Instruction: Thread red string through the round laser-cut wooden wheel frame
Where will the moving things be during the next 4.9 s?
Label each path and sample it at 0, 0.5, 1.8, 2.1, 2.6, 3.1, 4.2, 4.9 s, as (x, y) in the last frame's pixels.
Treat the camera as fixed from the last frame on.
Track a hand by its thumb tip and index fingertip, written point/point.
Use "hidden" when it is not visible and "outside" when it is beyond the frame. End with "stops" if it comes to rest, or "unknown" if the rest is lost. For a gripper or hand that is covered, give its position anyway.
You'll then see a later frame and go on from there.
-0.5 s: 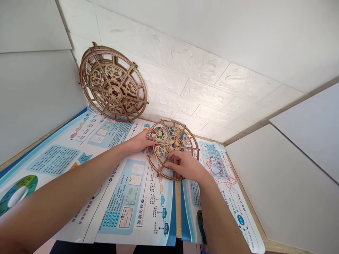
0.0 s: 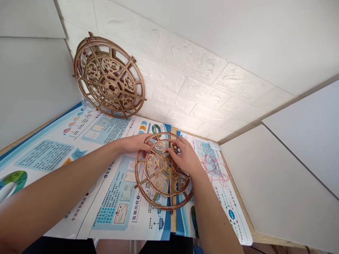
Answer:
round laser-cut wooden wheel frame: (165, 169) (164, 171) (163, 171) (163, 171) (163, 171) (163, 171) (167, 153) (172, 142)
thin red string: hidden hidden hidden hidden hidden hidden (169, 150) (201, 144)
left hand: (155, 153)/(164, 142) (153, 153)/(163, 144) (151, 153)/(159, 146) (153, 152)/(161, 146) (154, 152)/(161, 147) (153, 152)/(158, 148) (155, 143)/(156, 136) (149, 135)/(152, 126)
right hand: (170, 148)/(168, 142) (168, 149)/(166, 142) (167, 148)/(166, 143) (168, 146)/(164, 143) (167, 145)/(165, 143) (168, 146)/(164, 143) (172, 151)/(172, 153) (208, 136)/(205, 138)

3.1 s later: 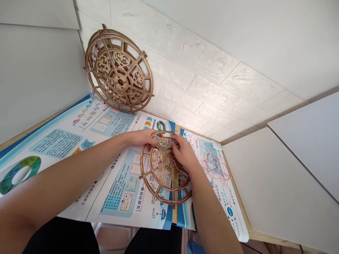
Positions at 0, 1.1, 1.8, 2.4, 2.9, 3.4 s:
round laser-cut wooden wheel frame: (167, 166) (172, 149) (178, 139) (178, 145) (175, 140) (174, 142)
thin red string: hidden (174, 146) (205, 142) (209, 141) (212, 139) (215, 143)
left hand: (158, 147)/(163, 144) (161, 138)/(162, 132) (156, 130)/(159, 122) (155, 132)/(160, 123) (151, 129)/(157, 120) (152, 132)/(157, 120)
right hand: (173, 142)/(169, 139) (177, 148)/(176, 150) (213, 135)/(210, 137) (196, 135)/(192, 137) (219, 135)/(221, 132) (228, 143)/(235, 141)

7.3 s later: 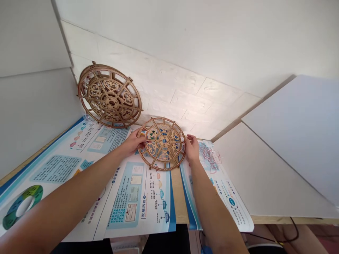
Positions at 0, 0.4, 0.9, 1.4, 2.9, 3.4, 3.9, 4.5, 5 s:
thin red string: (185, 140) (184, 140) (186, 140) (185, 141) (189, 138) (159, 153) (156, 155) stops
left hand: (150, 140)/(149, 132) (154, 141)/(151, 133) (155, 144)/(151, 133) (155, 145)/(153, 134) (153, 141)/(148, 131) stops
right hand: (186, 137)/(187, 136) (183, 140)/(185, 137) (184, 139)/(186, 138) (184, 139)/(186, 138) (190, 138)/(189, 136) (160, 158)/(159, 156) (161, 157)/(160, 160) (160, 157)/(156, 160) (161, 159)/(157, 164)

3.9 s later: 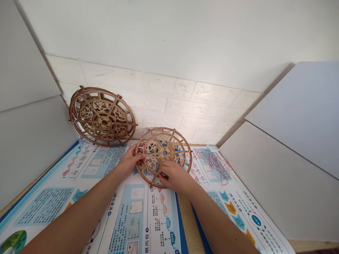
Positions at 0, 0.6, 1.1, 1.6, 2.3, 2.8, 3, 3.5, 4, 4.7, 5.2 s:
round laser-cut wooden wheel frame: (163, 156) (163, 156) (164, 156) (165, 156) (163, 144) (161, 143) stops
thin red string: (156, 173) (154, 174) (156, 174) (157, 173) (156, 165) (168, 160) (167, 160) (166, 160) (164, 162) (168, 163) (167, 163)
left hand: (147, 156)/(144, 146) (147, 156)/(145, 146) (147, 156)/(145, 146) (148, 156)/(147, 147) (159, 168)/(159, 159) (155, 164)/(154, 158) (154, 164)/(153, 158) stops
right hand: (162, 174)/(160, 178) (160, 174)/(156, 179) (162, 177)/(158, 183) (162, 176)/(156, 181) (158, 167)/(153, 171) (172, 162)/(169, 164) (173, 161)/(169, 162) (172, 159)/(170, 161) (171, 163)/(170, 165) (174, 163)/(171, 163) (174, 163)/(171, 164)

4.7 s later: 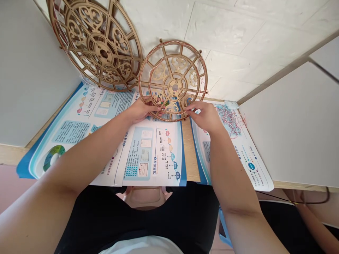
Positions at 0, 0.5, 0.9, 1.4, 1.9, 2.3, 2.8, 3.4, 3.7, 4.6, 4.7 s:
round laser-cut wooden wheel frame: (173, 82) (173, 84) (174, 83) (175, 85) (175, 86) (176, 86) (175, 86) (177, 87) (177, 88) (180, 85) (181, 84)
thin red string: (180, 111) (179, 112) (178, 113) (178, 113) (180, 114) (181, 113) (181, 113) (187, 105) (200, 96) (207, 98) (208, 98)
right hand: (188, 111)/(184, 111) (187, 112)/(183, 113) (185, 113)/(181, 116) (185, 113)/(181, 116) (188, 113)/(185, 115) (187, 113)/(187, 112) (188, 113)/(186, 114) (190, 107)/(188, 108) (204, 98)/(202, 96) (211, 100)/(212, 102) (211, 101)/(213, 102)

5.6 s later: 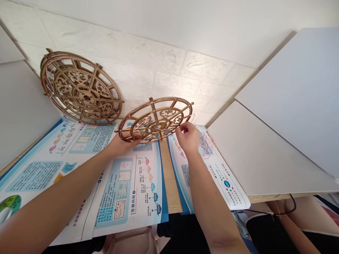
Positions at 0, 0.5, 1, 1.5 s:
round laser-cut wooden wheel frame: (155, 121) (149, 115) (148, 118) (152, 117)
thin red string: (186, 121) (177, 122) (172, 126) (172, 126)
left hand: (143, 141)/(146, 135) (141, 138)/(140, 132) (139, 137)/(140, 131) (140, 141)/(142, 133)

